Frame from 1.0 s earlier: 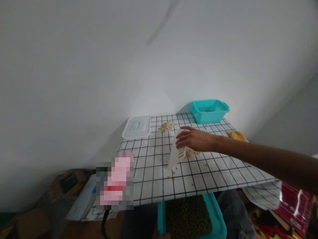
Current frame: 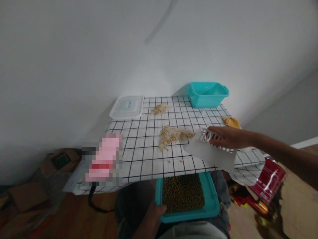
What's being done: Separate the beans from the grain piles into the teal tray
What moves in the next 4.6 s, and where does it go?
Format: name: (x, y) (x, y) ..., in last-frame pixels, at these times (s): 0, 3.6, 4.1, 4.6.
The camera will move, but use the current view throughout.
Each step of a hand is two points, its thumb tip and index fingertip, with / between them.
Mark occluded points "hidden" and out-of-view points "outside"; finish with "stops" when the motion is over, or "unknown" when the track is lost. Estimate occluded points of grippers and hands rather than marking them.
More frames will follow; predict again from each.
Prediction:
teal tray of green beans: (186, 195) (211, 193) (207, 195) (195, 191)
white slotted plastic scraper: (211, 149) (258, 144) (227, 142) (213, 145)
left hand: (164, 203)/(170, 190) (191, 199)/(194, 184) (188, 202)/(189, 184) (177, 196)/(179, 178)
right hand: (211, 142)/(209, 136) (259, 136)/(263, 136) (229, 130)/(229, 130) (219, 142)/(219, 140)

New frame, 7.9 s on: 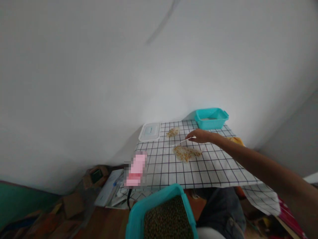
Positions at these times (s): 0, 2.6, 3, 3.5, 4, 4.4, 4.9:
teal tray of green beans: hidden hidden hidden hidden (194, 213) (204, 208) (202, 208)
white slotted plastic scraper: (183, 141) (217, 146) (219, 149) (207, 148) (208, 146) (229, 171) (217, 170)
right hand: (190, 141)/(186, 140) (220, 145)/(221, 144) (223, 150)/(224, 148) (208, 146)/(209, 144) (209, 145)/(211, 143) (229, 166)/(232, 165) (220, 167)/(221, 164)

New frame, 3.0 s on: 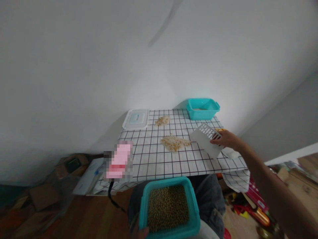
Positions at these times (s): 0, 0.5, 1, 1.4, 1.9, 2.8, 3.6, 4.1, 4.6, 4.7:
teal tray of green beans: hidden hidden (179, 200) (188, 194) (187, 194) (176, 191) (176, 194) (169, 195) (171, 194) (172, 193)
white slotted plastic scraper: (208, 140) (196, 139) (197, 137) (215, 161) (205, 160) (203, 155) (184, 158) (168, 153) (171, 160) (174, 157)
right hand: (211, 141)/(212, 139) (197, 137)/(199, 135) (199, 136)/(200, 134) (216, 157)/(218, 155) (208, 158)/(209, 155) (206, 154)/(206, 151) (187, 157)/(185, 153) (171, 152)/(170, 148) (177, 158)/(174, 156) (181, 155)/(179, 153)

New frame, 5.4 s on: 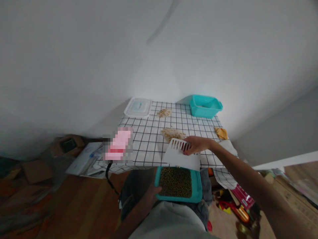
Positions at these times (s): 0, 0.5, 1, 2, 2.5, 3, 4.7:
teal tray of green beans: (178, 183) (174, 183) (173, 182) (179, 182) (173, 182) (168, 181) (169, 181)
white slotted plastic scraper: (181, 155) (188, 130) (185, 135) (190, 159) (181, 151) (172, 141) (178, 131)
left hand: (161, 186)/(167, 177) (158, 187)/(163, 174) (157, 185)/(163, 175) (163, 185)/(169, 175) (157, 186)/(162, 174) (151, 186)/(156, 172) (152, 195)/(152, 189)
right hand: (188, 155)/(187, 151) (193, 131)/(191, 129) (190, 137)/(189, 135) (194, 157)/(194, 154) (186, 151)/(185, 148) (173, 140)/(175, 138) (185, 130)/(184, 131)

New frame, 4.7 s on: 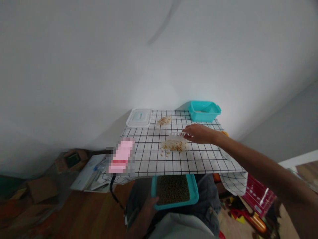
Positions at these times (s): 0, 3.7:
teal tray of green beans: (174, 190) (181, 192)
white slotted plastic scraper: (179, 138) (183, 160)
left hand: (158, 206)/(157, 200) (163, 196)/(167, 197)
right hand: (185, 137)/(184, 137) (191, 163)/(190, 164)

